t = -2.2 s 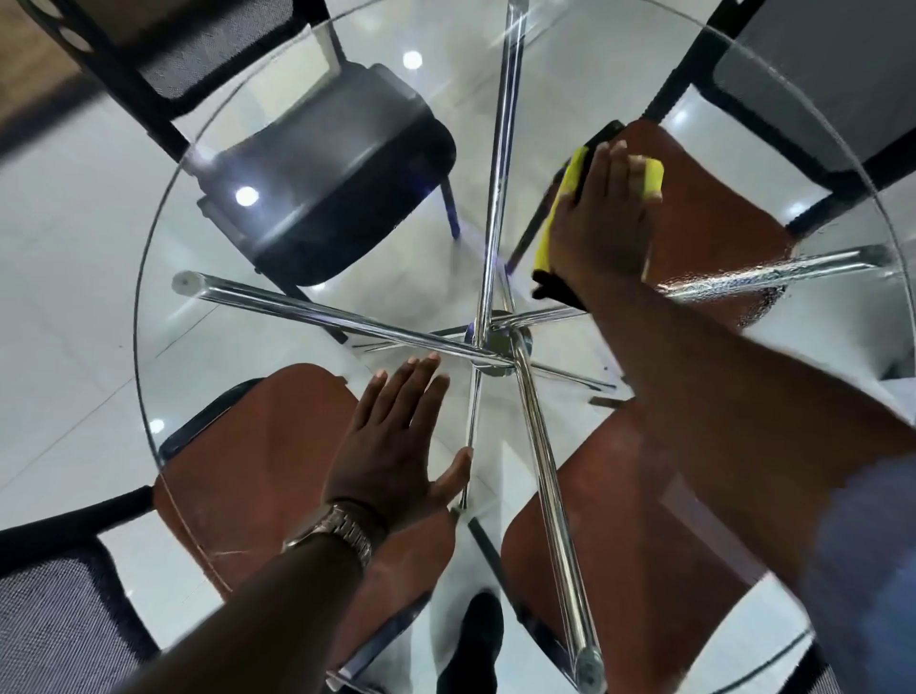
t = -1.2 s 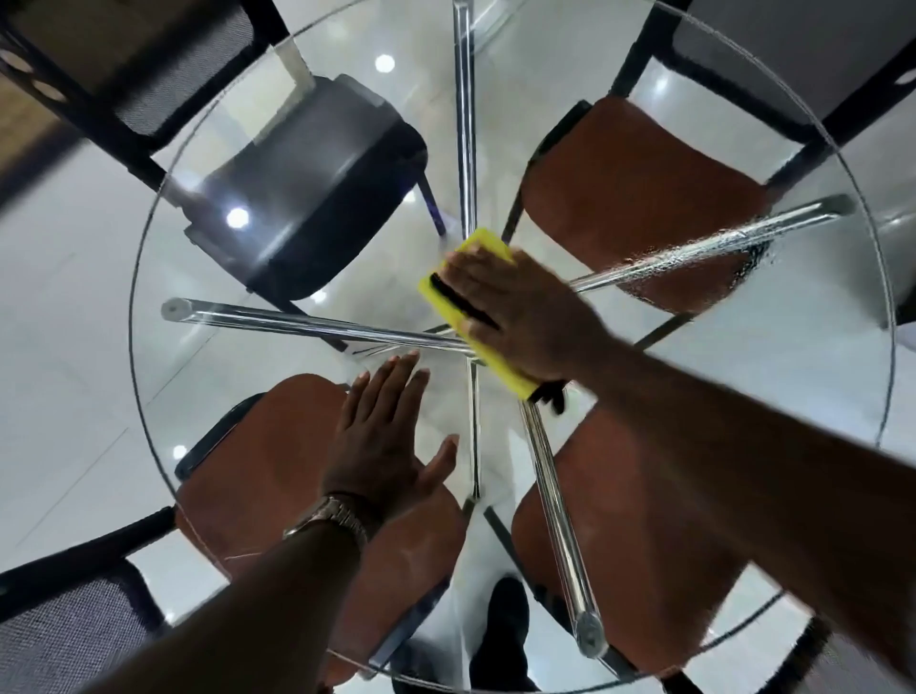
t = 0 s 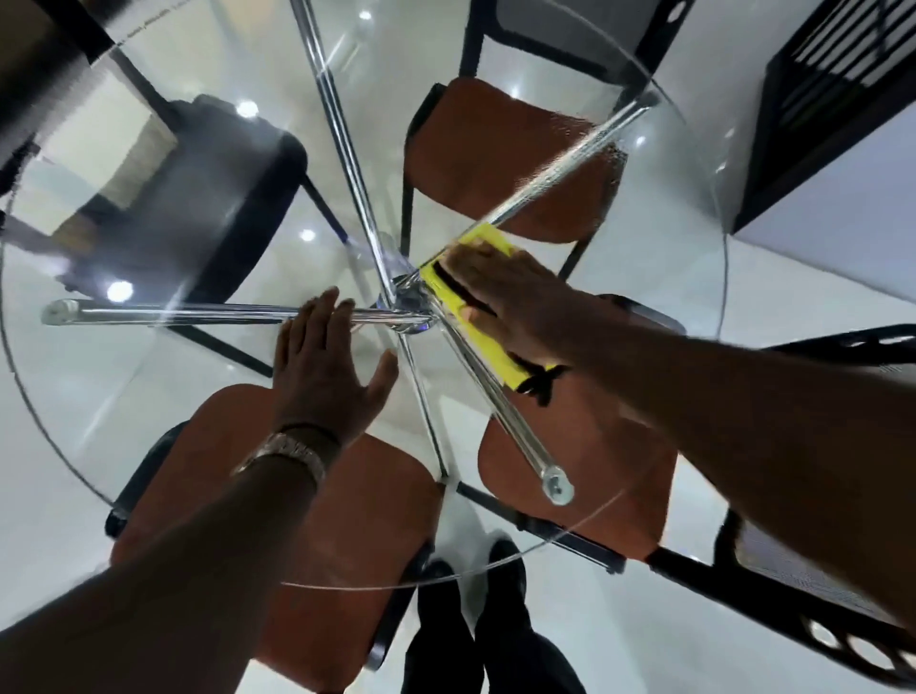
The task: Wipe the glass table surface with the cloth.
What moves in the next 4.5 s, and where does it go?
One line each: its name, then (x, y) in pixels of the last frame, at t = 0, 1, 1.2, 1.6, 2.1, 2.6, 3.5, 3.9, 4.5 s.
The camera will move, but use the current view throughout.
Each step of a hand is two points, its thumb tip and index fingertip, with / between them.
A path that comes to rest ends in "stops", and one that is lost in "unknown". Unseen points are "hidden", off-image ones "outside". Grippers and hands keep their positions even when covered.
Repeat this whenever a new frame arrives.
yellow cloth with black trim: (494, 306) (697, 296) (690, 365) (669, 402) (667, 396) (802, 569) hidden hidden outside
left hand: (387, 355)/(346, 307) (588, 382)/(575, 321) (591, 381)/(575, 322) (593, 380)/(575, 321) (592, 376)/(575, 322) (649, 420)/(616, 369) unknown
right hand: (470, 305)/(456, 258) (703, 264)/(749, 238) (710, 326)/(751, 311) (702, 368)/(706, 369) (700, 369)/(696, 374) (782, 502)/(799, 482) unknown

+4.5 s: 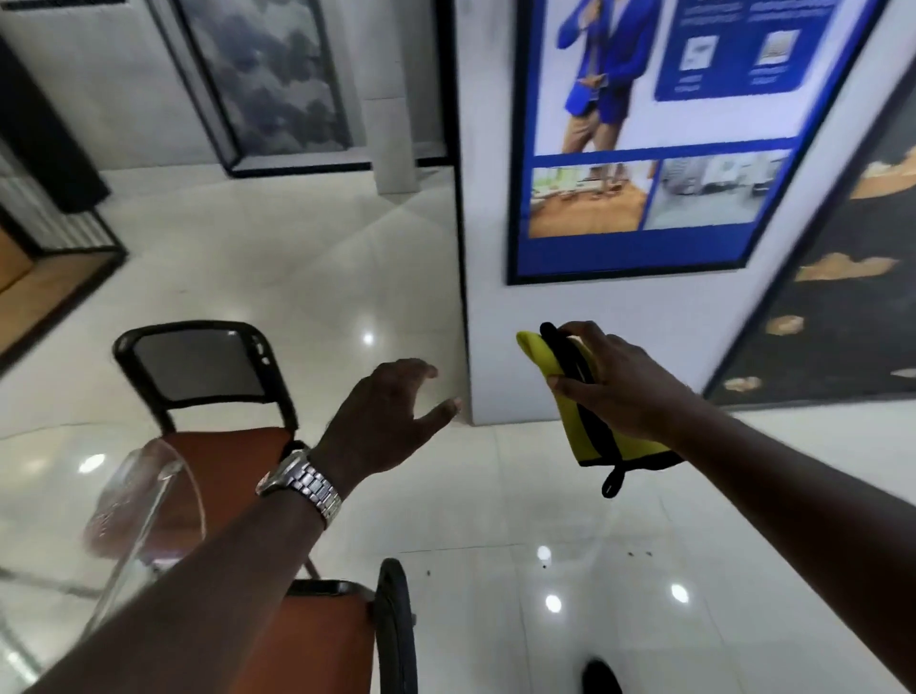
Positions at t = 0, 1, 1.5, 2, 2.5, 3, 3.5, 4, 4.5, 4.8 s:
yellow cloth with black trim: (594, 408) (279, 364) (168, 405) (121, 469) (140, 478) (141, 487) (136, 492) (38, 565) (81, 564) (46, 554)
left hand: (452, 400)/(428, 375) (207, 447)/(176, 472) unknown
right hand: (545, 374)/(553, 330) (242, 374)/(215, 355) (134, 418)/(107, 408) (96, 497)/(60, 503) (119, 503)/(87, 500) (119, 508)/(95, 508) (115, 515)/(88, 519) (26, 587)/outside (68, 591)/(32, 619) (27, 589)/outside

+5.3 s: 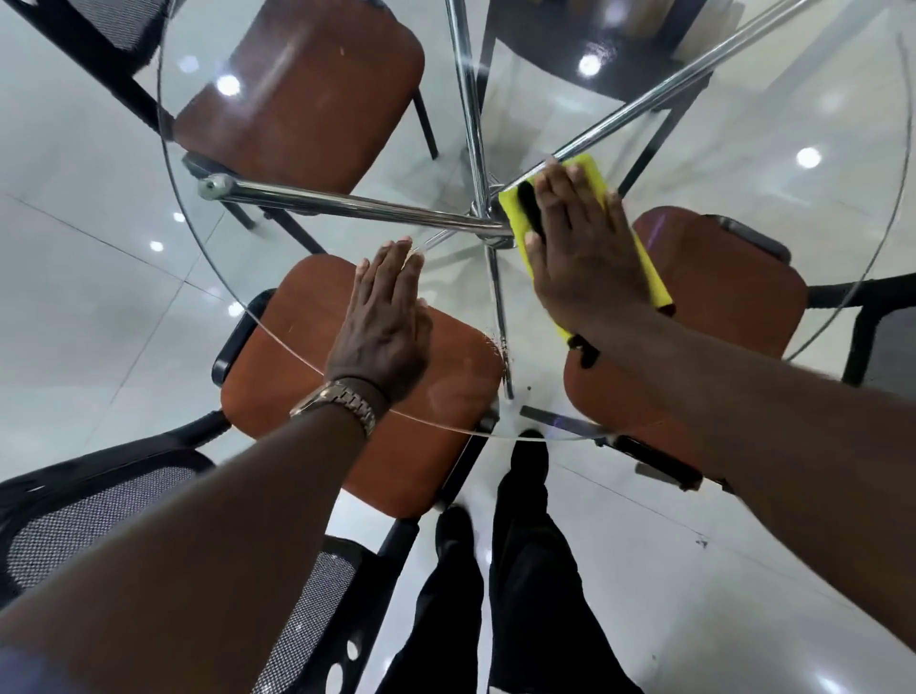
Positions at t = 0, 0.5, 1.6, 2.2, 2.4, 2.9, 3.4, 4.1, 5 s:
yellow cloth with black trim: (584, 249) (605, 244) (567, 178) (567, 149) (546, 326) (529, 351) (505, 378) (721, 358) (665, 333)
left hand: (414, 303)/(410, 253) (393, 303)/(402, 255) (429, 293)/(418, 256) (426, 294)/(421, 255) (413, 301)/(415, 256) (409, 301)/(416, 257) (400, 297)/(408, 248) (527, 355)/(526, 279) (525, 352)/(521, 277)
right hand: (536, 229)/(550, 168) (521, 283)/(526, 225) (522, 161)/(538, 104) (522, 129)/(540, 74) (498, 319)/(500, 259) (488, 335)/(508, 276) (454, 359)/(469, 299) (707, 313)/(750, 273) (605, 315)/(604, 259)

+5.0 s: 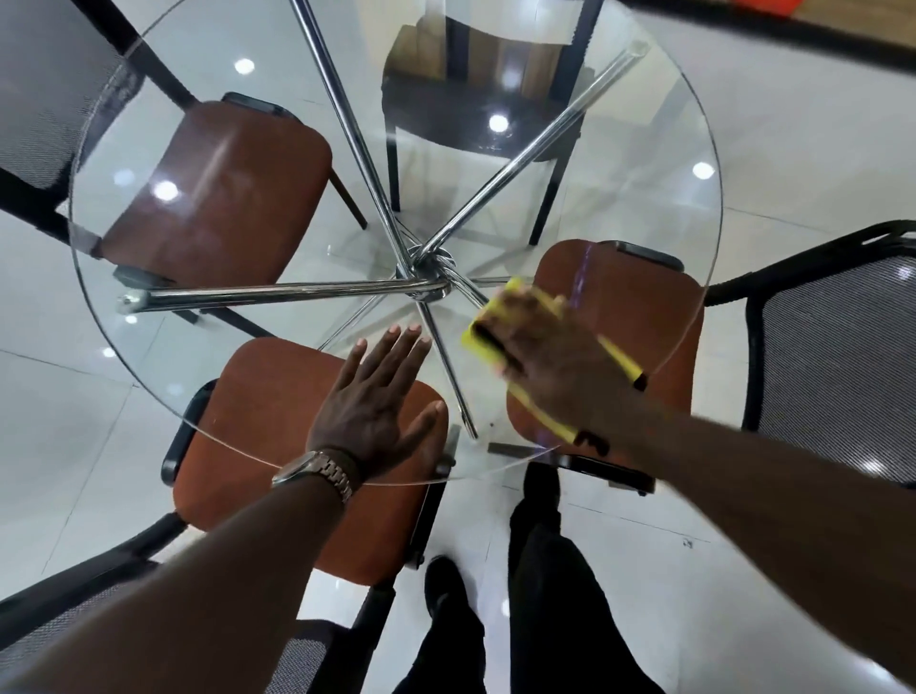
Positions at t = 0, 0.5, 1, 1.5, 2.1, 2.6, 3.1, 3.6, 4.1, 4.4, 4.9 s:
yellow cloth with black trim: (552, 361) (540, 286) (572, 221) (597, 231) (605, 243) (575, 144) (573, 82) (507, 66) (476, 48) (343, 12) outside
left hand: (432, 401)/(418, 336) (452, 335)/(437, 283) (481, 240)/(457, 198) (482, 240)/(455, 199) (484, 239)/(457, 198) (444, 158)/(419, 117) (437, 158)/(409, 119) (431, 144)/(405, 110) (285, 151)/(250, 124) (286, 153)/(250, 125) (283, 152)/(244, 122)
right hand: (501, 354)/(488, 306) (502, 278)/(487, 235) (522, 224)/(510, 177) (542, 224)/(541, 173) (552, 235)/(547, 186) (530, 134)/(533, 97) (520, 66)/(535, 34) (470, 53)/(481, 21) (439, 44)/(443, 7) (314, 8)/outside (269, 1)/outside

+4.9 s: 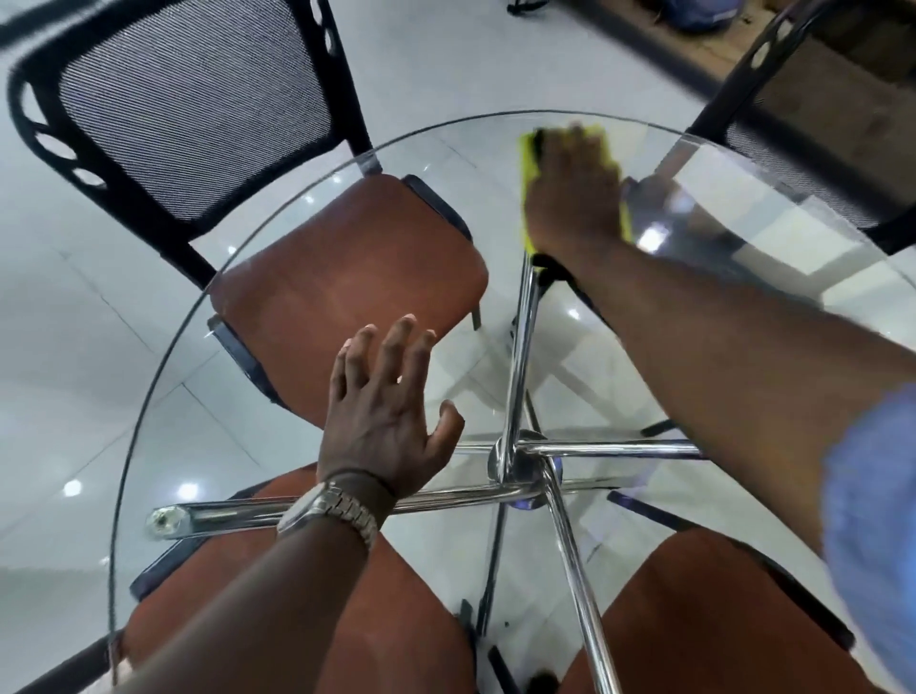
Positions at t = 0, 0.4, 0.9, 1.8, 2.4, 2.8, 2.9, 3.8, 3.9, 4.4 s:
yellow cloth with black trim: (574, 193) (477, 279) (397, 319) outside outside outside outside outside outside outside
left hand: (445, 403)/(417, 335) (351, 466)/(308, 414) (236, 583)/(195, 515) outside outside outside outside outside outside outside
right hand: (518, 190)/(529, 151) (413, 262)/(420, 209) (337, 308)/(334, 259) outside outside outside outside outside outside outside

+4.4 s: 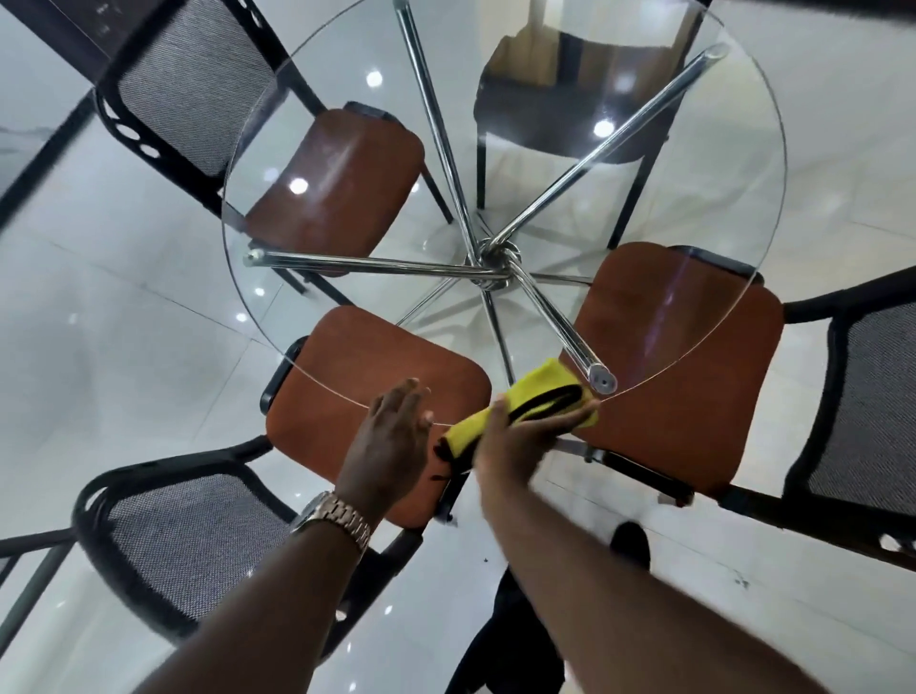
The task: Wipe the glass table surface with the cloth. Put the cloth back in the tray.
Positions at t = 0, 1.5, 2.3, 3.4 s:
yellow cloth with black trim: (521, 408) hidden outside outside

